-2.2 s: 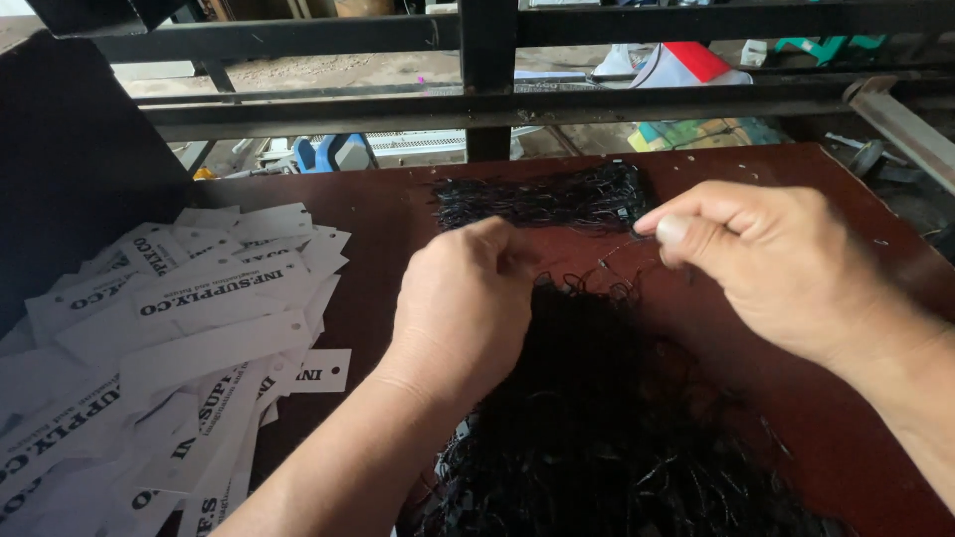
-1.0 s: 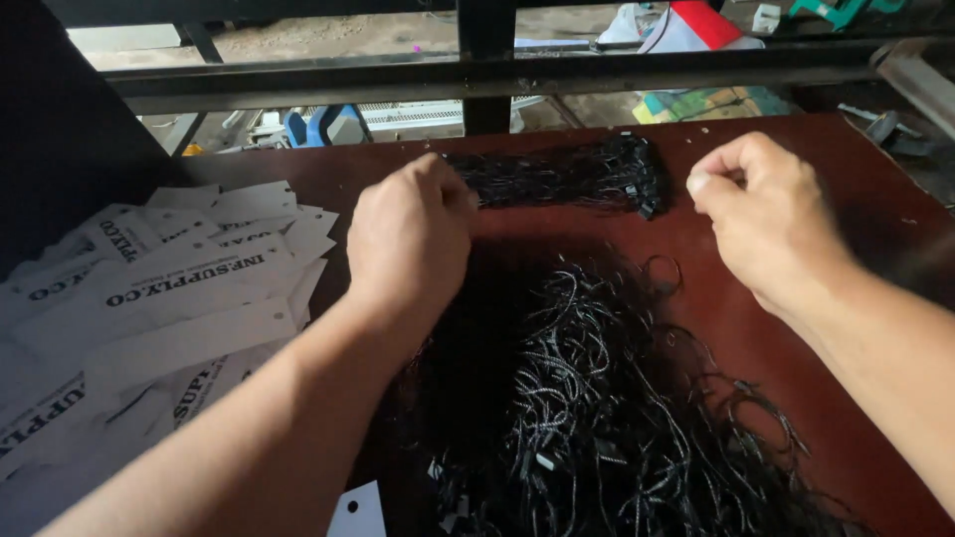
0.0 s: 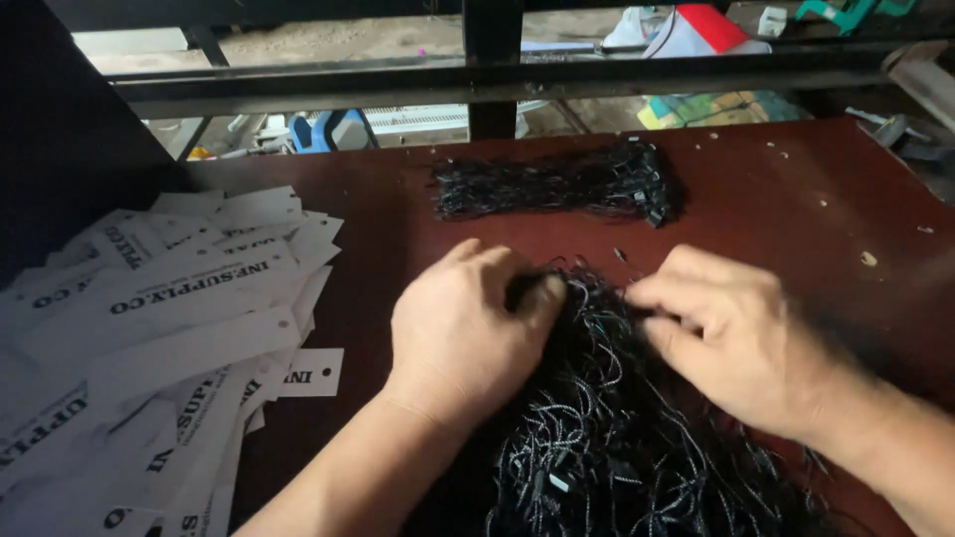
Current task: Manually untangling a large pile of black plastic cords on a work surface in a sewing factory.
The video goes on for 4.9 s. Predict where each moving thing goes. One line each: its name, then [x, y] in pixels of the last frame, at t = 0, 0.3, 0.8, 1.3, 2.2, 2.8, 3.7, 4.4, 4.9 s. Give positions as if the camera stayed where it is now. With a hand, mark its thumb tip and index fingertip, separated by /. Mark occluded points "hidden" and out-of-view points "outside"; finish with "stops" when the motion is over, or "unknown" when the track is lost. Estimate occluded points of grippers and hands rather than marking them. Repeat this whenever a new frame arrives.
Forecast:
black tag cord: hidden hidden hidden [692, 333] [656, 272] [643, 295] [680, 329] [654, 313] [672, 304]
blank white paper tag: [194, 352] [194, 352] [194, 352] [194, 352] [194, 352] [194, 352] [173, 370] [219, 369] [219, 369]
left hand: [558, 281]/[535, 290] [507, 275]/[517, 271] [519, 287]/[509, 303] [533, 276]/[523, 302] [646, 298]/[666, 252] [576, 290]/[559, 293] [286, 404]/[271, 313] [698, 349]/[675, 312] [468, 322]/[466, 351]
right hand: [644, 327]/[629, 309] [659, 313]/[645, 303] [679, 320]/[664, 314] [717, 274]/[716, 293] [668, 276]/[645, 257] [671, 273]/[671, 288] [694, 283]/[668, 258] [658, 310]/[654, 306] [713, 257]/[703, 261]

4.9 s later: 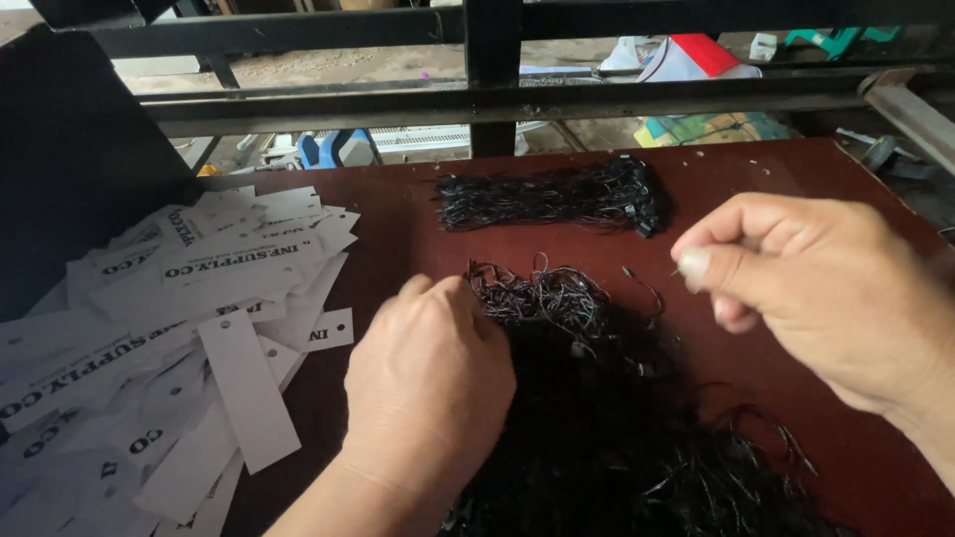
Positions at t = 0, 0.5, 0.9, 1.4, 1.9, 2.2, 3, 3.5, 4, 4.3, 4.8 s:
black tag cord: [657, 306] [630, 217] [660, 202] [579, 233] [560, 191] hidden hidden hidden hidden hidden hidden
black tag cord: hidden hidden hidden hidden hidden hidden [619, 313] [668, 256] [575, 238] [567, 193] [555, 193]
left hand: [469, 321]/[467, 349] [574, 259]/[569, 276] [562, 247]/[564, 245] [438, 233]/[465, 248] [452, 195]/[468, 198] [431, 212]/[434, 203] [505, 306]/[492, 305] [655, 304]/[644, 329] [451, 249]/[465, 251] [463, 195]/[457, 201] [442, 197]/[453, 205]
right hand: [692, 262]/[684, 265] [731, 149]/[717, 150] [768, 163]/[772, 149] [705, 224]/[700, 229] [662, 187]/[653, 184] [688, 193]/[683, 182] [641, 305]/[623, 304] [702, 174]/[701, 158] [689, 227]/[691, 224] [678, 189]/[674, 189] [663, 189]/[654, 189]

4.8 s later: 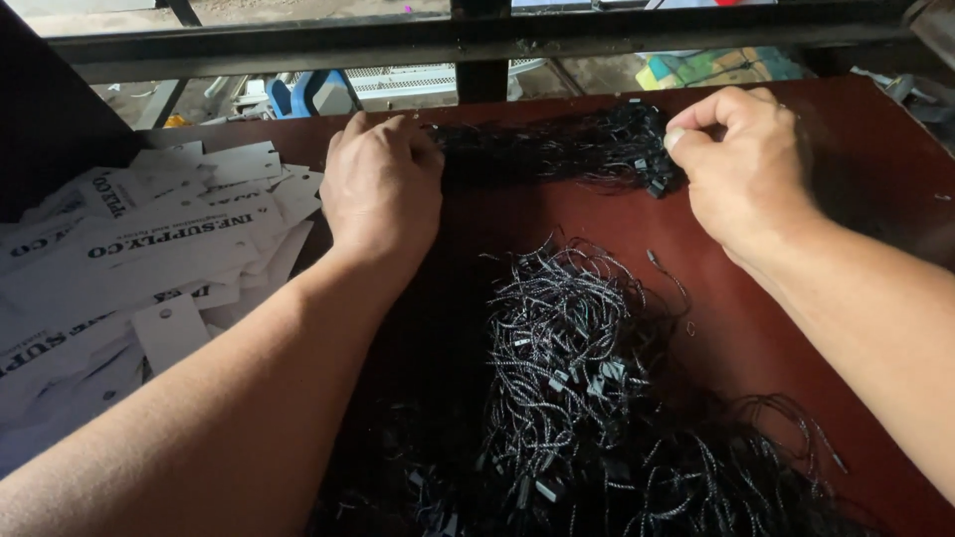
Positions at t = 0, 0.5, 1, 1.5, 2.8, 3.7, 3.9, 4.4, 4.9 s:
black tag cord: hidden hidden [637, 269] [649, 271] [668, 282] [659, 261] [635, 247] [664, 261] [572, 240]
left hand: [422, 152]/[435, 161] [490, 229]/[468, 256] [500, 281]/[487, 282] [498, 279]/[486, 281] [630, 283]/[631, 303] [635, 285]/[604, 334] [548, 282]/[524, 314] [641, 292]/[612, 336] [428, 235]/[424, 252]
right hand: [682, 139]/[671, 140] [634, 305]/[612, 294] [668, 277]/[670, 282] [676, 267]/[656, 258] [682, 254]/[687, 265] [710, 206]/[681, 201] [750, 194]/[722, 189] [701, 212]/[694, 198] [713, 243]/[713, 252]

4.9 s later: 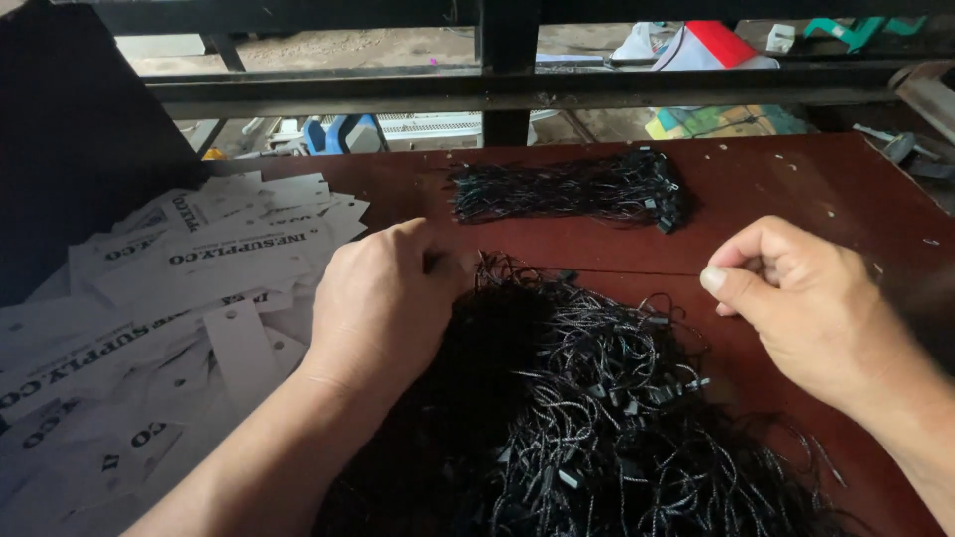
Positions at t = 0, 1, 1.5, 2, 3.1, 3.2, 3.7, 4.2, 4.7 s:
black tag cord: [588, 270] [568, 206] hidden hidden hidden hidden hidden hidden hidden
left hand: [461, 261]/[455, 276] [459, 208]/[466, 214] [465, 240]/[450, 238] [461, 249]/[443, 257] [457, 248]/[454, 248] [456, 250]/[450, 248] [452, 235]/[448, 240] [558, 262]/[547, 271] [586, 314]/[570, 324]
right hand: [716, 277]/[716, 285] [677, 197]/[668, 192] [662, 328]/[637, 316] [666, 343]/[668, 349] [720, 333]/[687, 299] [705, 292]/[674, 273] [677, 316]/[691, 326] [677, 312]/[686, 311] [684, 304]/[679, 297]

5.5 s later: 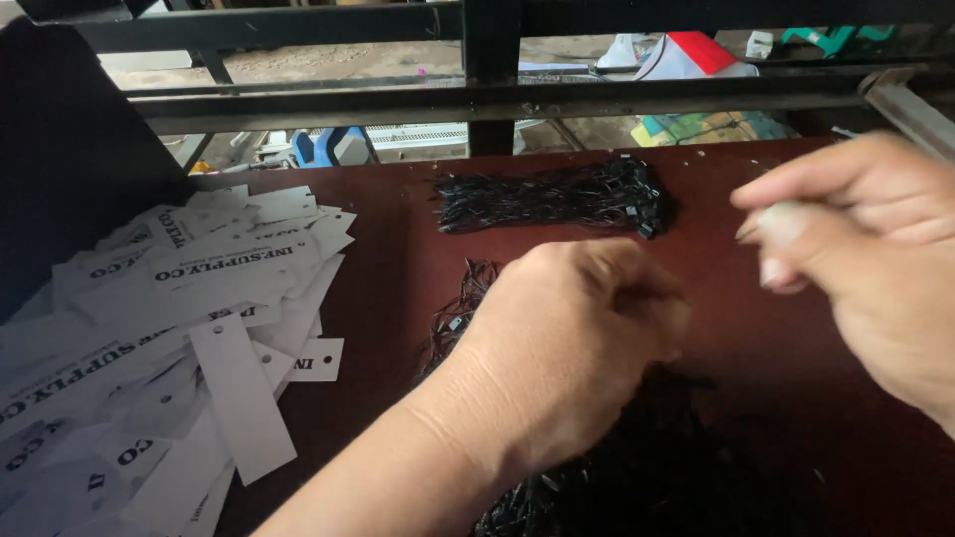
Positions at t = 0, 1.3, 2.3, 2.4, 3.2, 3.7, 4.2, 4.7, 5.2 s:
black tag cord: [709, 283] [653, 245] [559, 206] [556, 211] hidden hidden hidden hidden hidden
black tag cord: hidden hidden hidden hidden hidden hidden [621, 334] [567, 287] [519, 300]
left hand: [675, 316]/[688, 325] [570, 253]/[575, 277] [447, 214]/[455, 215] [451, 221]/[453, 218] [462, 261]/[454, 271] [457, 261]/[458, 268] [503, 341]/[501, 315] [526, 295]/[513, 293] [493, 311]/[499, 271]
right hand: [763, 212]/[750, 192] [770, 247]/[779, 230] [664, 201]/[658, 198] [658, 204]/[656, 198] [660, 363]/[629, 340] [633, 366]/[624, 351] [646, 340]/[649, 344] [602, 291]/[591, 278] [531, 341]/[533, 331]

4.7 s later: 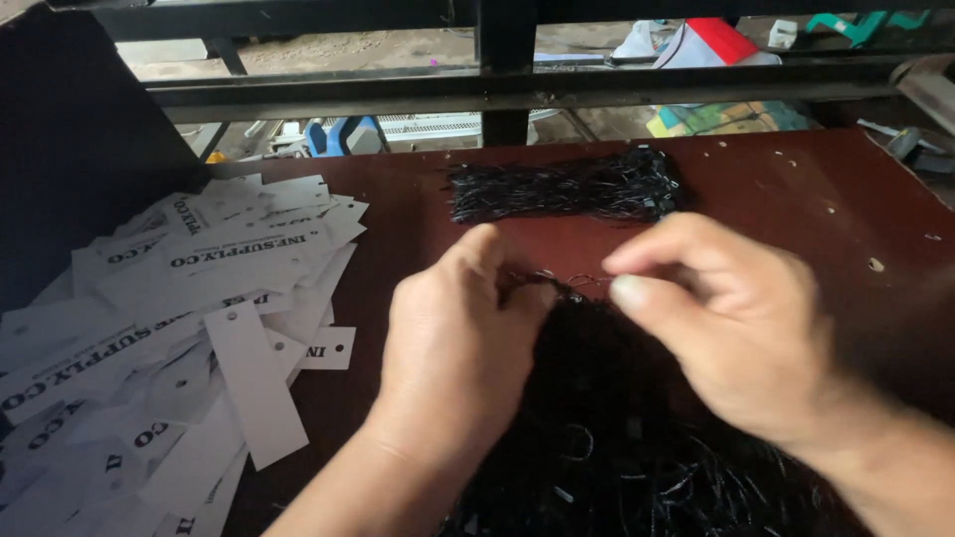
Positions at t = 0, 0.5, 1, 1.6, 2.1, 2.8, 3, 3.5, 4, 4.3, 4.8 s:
black tag cord: [586, 280] [536, 293] [574, 297] [631, 307] [648, 278] [679, 275] [681, 277] [572, 235] [568, 211] stops
left hand: [544, 288]/[530, 286] [509, 304]/[515, 264] [498, 314]/[509, 241] [669, 346]/[666, 300] [578, 301]/[536, 343] [714, 347]/[662, 202] [657, 302]/[648, 316] [450, 233]/[455, 246] [453, 216]/[457, 223] [458, 209]/[459, 214] [459, 215]/[458, 211]
right hand: [622, 285]/[612, 271] [548, 335]/[549, 325] [600, 303]/[594, 304] [632, 269]/[623, 274] [749, 238]/[750, 240] [690, 259]/[694, 239] [709, 248]/[720, 230] [690, 237]/[705, 252] [679, 204]/[678, 213] stops

